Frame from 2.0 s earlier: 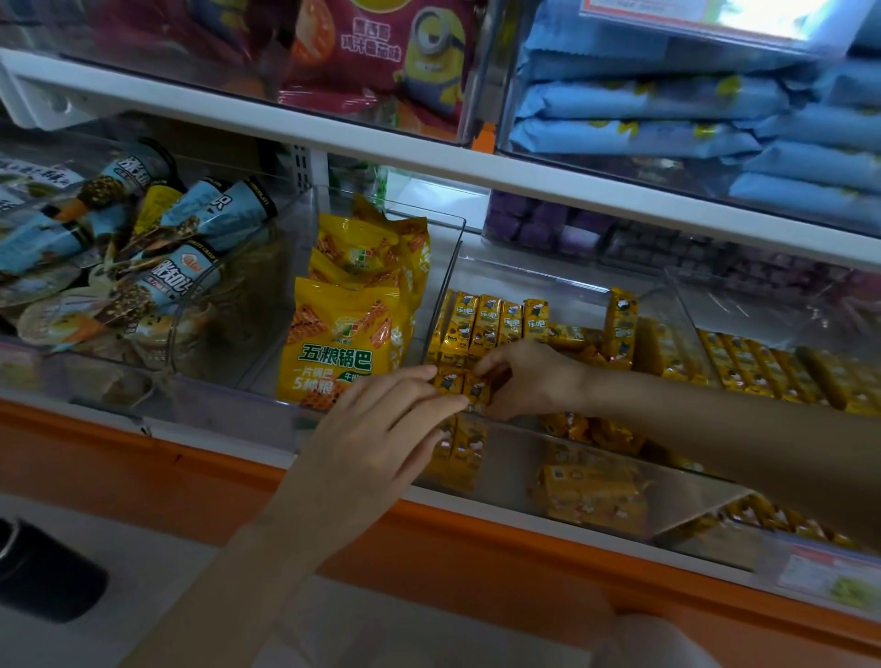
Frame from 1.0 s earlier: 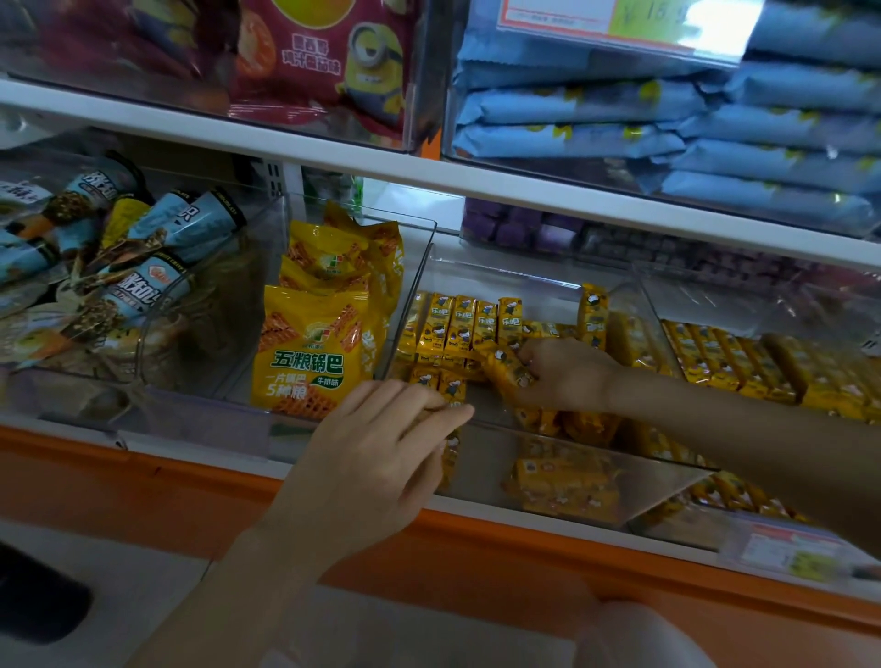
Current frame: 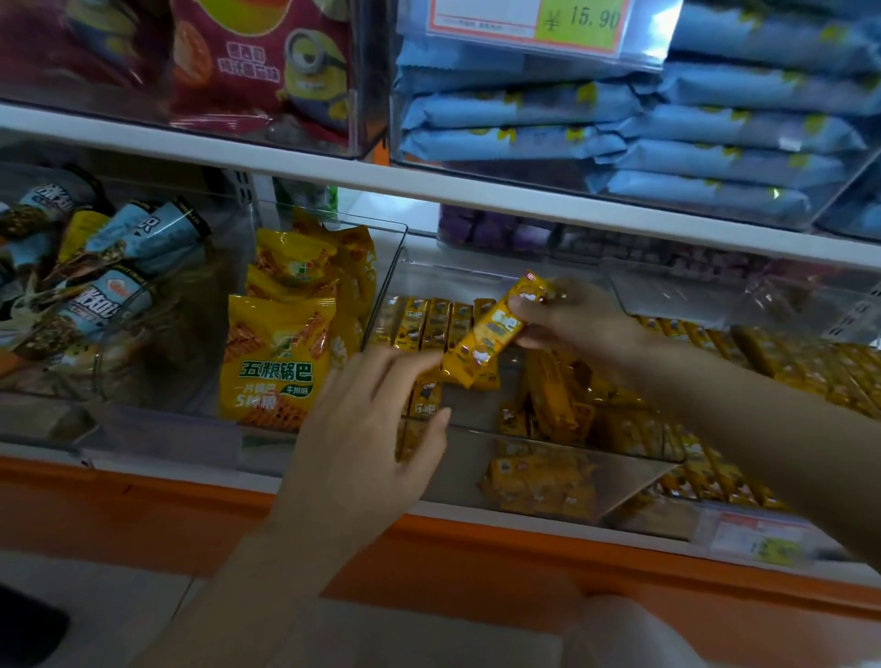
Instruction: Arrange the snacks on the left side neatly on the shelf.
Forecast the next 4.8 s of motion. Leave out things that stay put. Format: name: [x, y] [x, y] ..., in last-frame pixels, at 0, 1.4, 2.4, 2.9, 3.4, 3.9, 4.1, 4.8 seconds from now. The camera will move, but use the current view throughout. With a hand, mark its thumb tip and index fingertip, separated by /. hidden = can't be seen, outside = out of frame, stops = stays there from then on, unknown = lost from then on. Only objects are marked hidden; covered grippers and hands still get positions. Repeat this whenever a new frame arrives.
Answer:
small yellow snack bar: [538, 474] [538, 474] [503, 320] [456, 403] [453, 417] stops
small yellow snack bar: [551, 394] [551, 394] [551, 394] [551, 394] [551, 394] [541, 387] [502, 351] [494, 331]
left hand: [445, 400]/[439, 356] [465, 446]/[468, 427] [488, 366]/[461, 330] [427, 428]/[435, 416] [428, 427]/[437, 417] [427, 428]/[436, 423] [462, 403]/[452, 400] [475, 317]/[485, 302]
right hand: [504, 301]/[505, 301] [519, 452]/[503, 441] [526, 294]/[518, 292] [458, 400]/[460, 379] [474, 363]/[476, 336] [512, 364]/[533, 363] [494, 351]/[508, 335] [514, 304]/[504, 280]

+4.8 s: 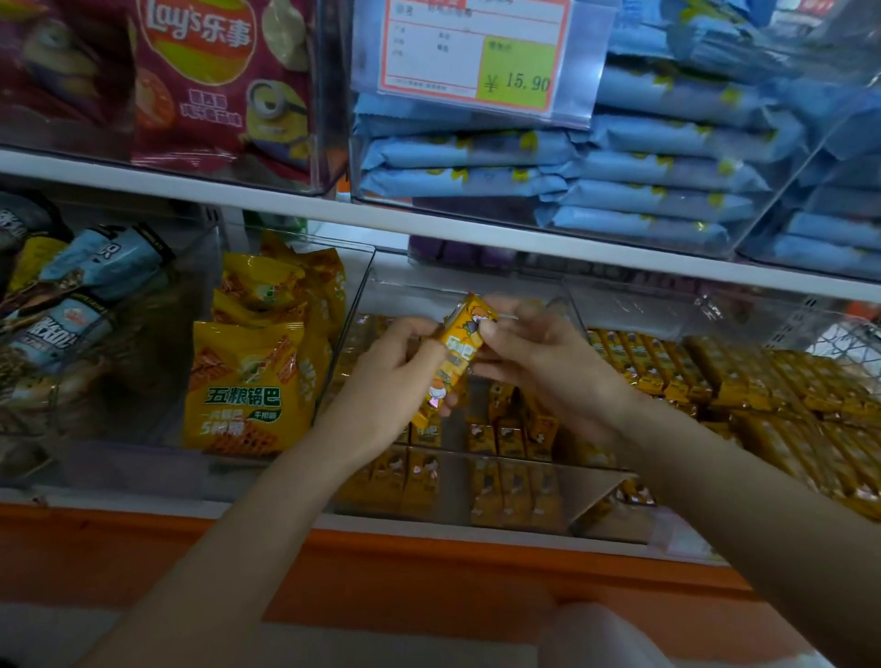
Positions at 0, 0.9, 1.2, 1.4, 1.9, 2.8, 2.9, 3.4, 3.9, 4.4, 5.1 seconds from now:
small yellow snack bar: [453, 355] [452, 466] stops
small yellow snack bar: [521, 329] [521, 329] [521, 329] [521, 329] [504, 331] [343, 335] [311, 339] [331, 321] [307, 323] [319, 319] [358, 327]
small yellow snack bar: hidden hidden [533, 417] [533, 417] [533, 417] [533, 417] [533, 417] [533, 417] [518, 404] [510, 356] [470, 304]
left hand: [439, 339]/[449, 324] [423, 442]/[424, 442] [425, 445]/[425, 448] [426, 449]/[423, 456] [383, 384]/[383, 389] [381, 377]/[402, 345] [398, 355]/[405, 310] [470, 303]/[460, 306] [465, 305]/[449, 305] [456, 297]/[446, 300] [420, 288]/[403, 244]
right hand: [476, 326]/[466, 302] [449, 428]/[440, 399] [471, 375]/[464, 349] unknown

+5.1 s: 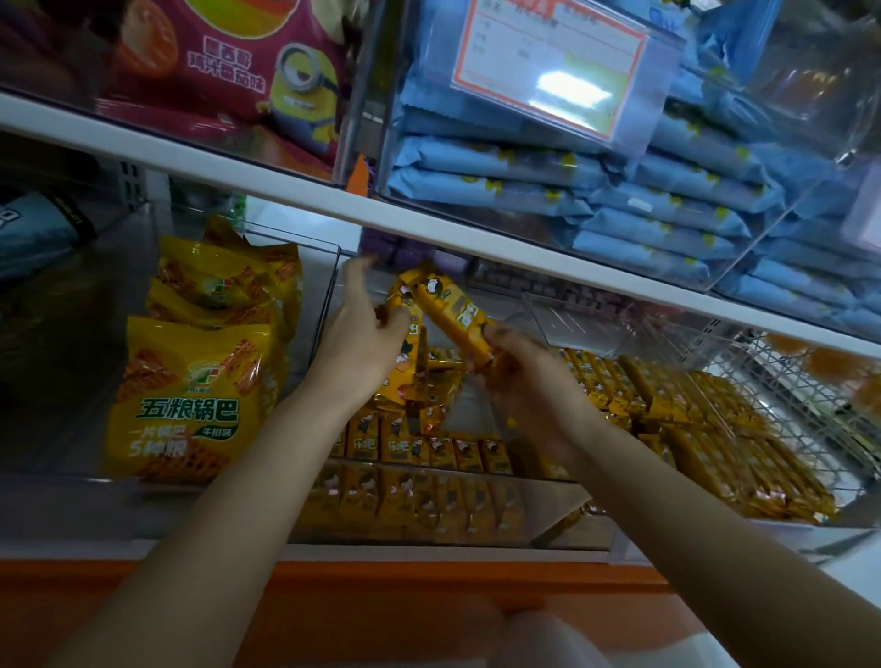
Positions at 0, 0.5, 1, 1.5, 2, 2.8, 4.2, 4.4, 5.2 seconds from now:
small yellow snack bar: [402, 340] [426, 342] [420, 331] [424, 316] [348, 332] stops
small yellow snack bar: [457, 317] [463, 352] [449, 335] [450, 319] [380, 324] [369, 343] stops
small yellow snack bar: [438, 404] [438, 404] [438, 404] [438, 404] [438, 404] [438, 404] [439, 407] [445, 370] [448, 376]
left hand: [405, 296]/[388, 249] [432, 315]/[445, 295] [447, 327]/[435, 274] [408, 291]/[402, 256] [318, 412]/[327, 395] [315, 409]/[329, 400] [369, 433]/[364, 423] [370, 435]/[367, 423] [401, 323]/[362, 270]
right hand: [482, 333]/[476, 337] [478, 306]/[479, 328] [446, 316]/[452, 308] [414, 336]/[407, 337] [357, 331]/[362, 332] [361, 326]/[387, 332] [425, 377]/[431, 377] [435, 366]/[438, 364] [418, 358]/[394, 346]

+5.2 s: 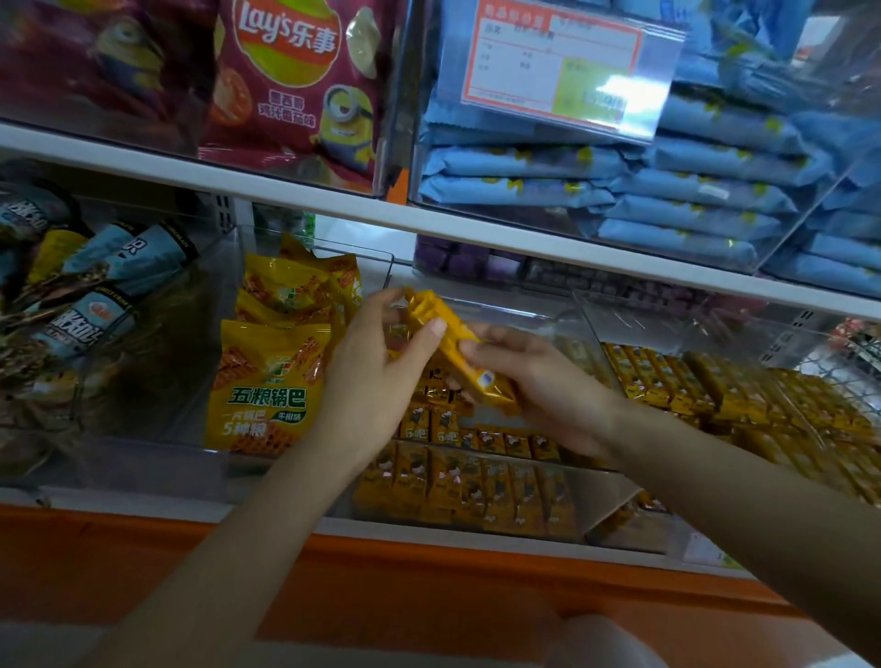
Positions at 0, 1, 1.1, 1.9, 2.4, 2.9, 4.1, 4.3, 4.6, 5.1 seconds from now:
small yellow snack bar: [461, 350] [472, 337] [481, 334] [442, 334] [446, 350] stops
small yellow snack bar: [497, 360] [497, 360] [497, 360] [497, 360] [497, 360] [497, 360] [491, 323] [469, 317] [451, 338] [501, 350]
left hand: [440, 318]/[406, 272] [455, 381]/[436, 348] [426, 381]/[415, 359] [380, 390]/[389, 394] [379, 390]/[389, 393] [380, 391]/[393, 391] [383, 392]/[397, 386] [385, 389]/[403, 376] [425, 397]/[419, 319] [479, 404]/[469, 369]
right hand: [457, 350]/[437, 340] [472, 336]/[464, 341] [480, 326]/[471, 334] [436, 332]/[456, 313] [430, 346]/[455, 340] [499, 336]/[496, 327] [498, 334]/[509, 336] [488, 324]/[488, 319] [483, 347]/[470, 331] [519, 308]/[506, 323]

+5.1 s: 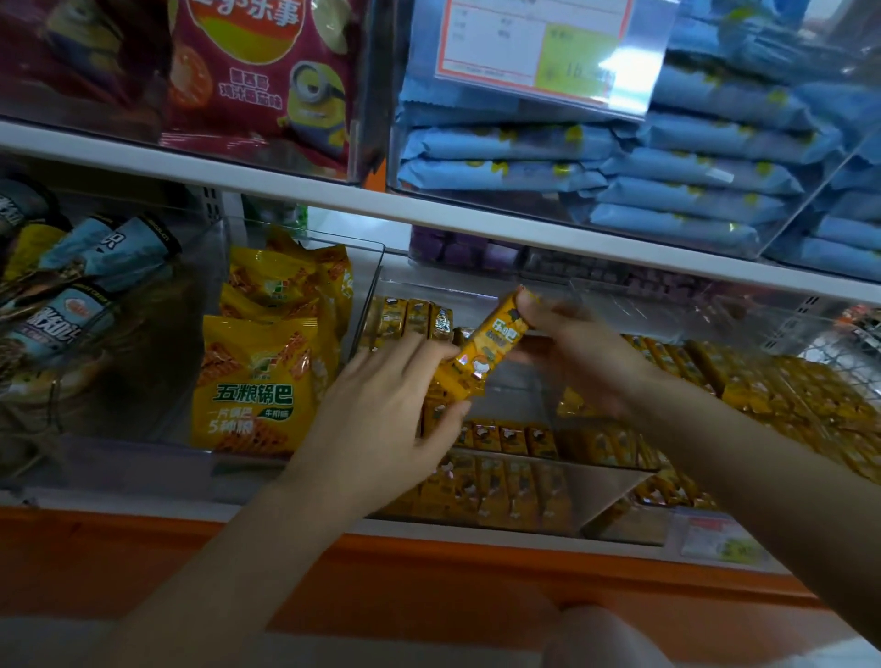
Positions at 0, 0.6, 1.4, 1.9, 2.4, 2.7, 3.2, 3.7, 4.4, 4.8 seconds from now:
small yellow snack bar: [487, 344] [477, 430] [466, 433] stops
small yellow snack bar: [551, 477] [551, 477] [551, 477] [551, 477] [551, 477] [551, 477] [552, 440] [491, 385] [515, 398] [495, 445]
small yellow snack bar: [519, 474] [519, 474] [519, 474] [519, 474] [519, 474] [519, 474] [520, 440] [460, 349] [426, 344] [425, 347]
left hand: [468, 399]/[458, 363] [438, 460]/[455, 438] [437, 462]/[458, 438] [437, 460]/[458, 435] [437, 461]/[456, 439] [437, 462]/[456, 443] [461, 456]/[463, 435] [487, 378]/[459, 330] [433, 373]/[406, 315] [432, 377]/[406, 321]
right hand: [512, 299]/[498, 314] [478, 417]/[468, 400] [464, 394]/[478, 380] [473, 321]/[453, 363] [490, 389]/[521, 419] [497, 422]/[499, 429] [514, 425]/[514, 419] [469, 324]/[461, 339] [509, 380]/[508, 378] [484, 432]/[469, 421]

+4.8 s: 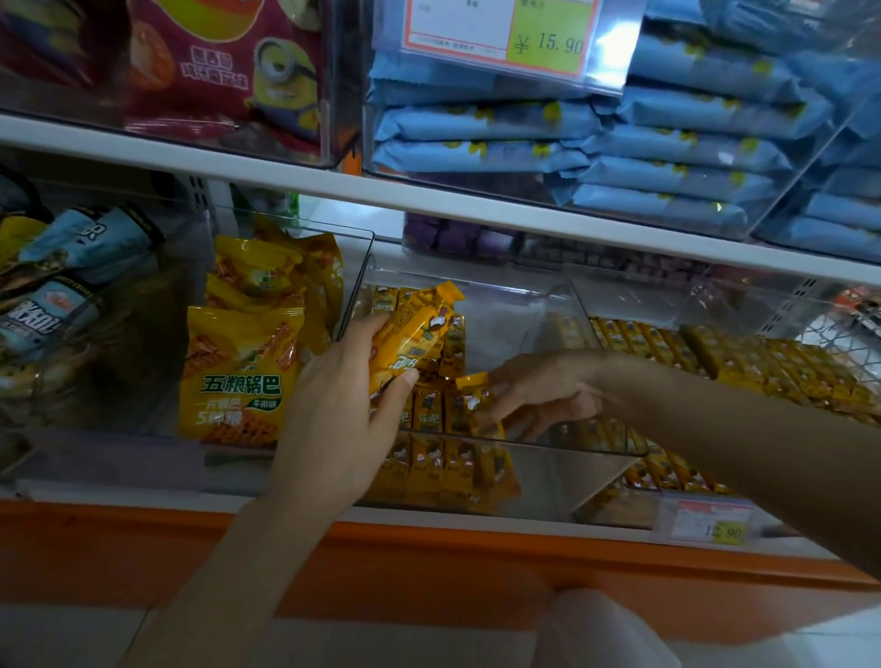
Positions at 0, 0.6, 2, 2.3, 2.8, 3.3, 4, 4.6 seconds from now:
small yellow snack bar: [486, 432] [492, 368] [488, 441] stops
small yellow snack bar: [410, 335] [413, 332] [415, 338] [415, 338] [407, 317] [435, 325] [466, 328] [463, 321]
left hand: [418, 365]/[392, 309] [421, 365]/[393, 309] [420, 368]/[397, 318] [421, 369]/[398, 319] [432, 348]/[395, 311] [451, 367]/[415, 339] [369, 373]/[378, 385] [368, 377]/[376, 386]
right hand: [475, 420]/[461, 409] [474, 371]/[470, 358] [482, 408]/[476, 377] [466, 405]/[457, 392] [443, 312]/[419, 313] [443, 327]/[428, 330] [467, 328]/[459, 331] [475, 323]/[469, 320]

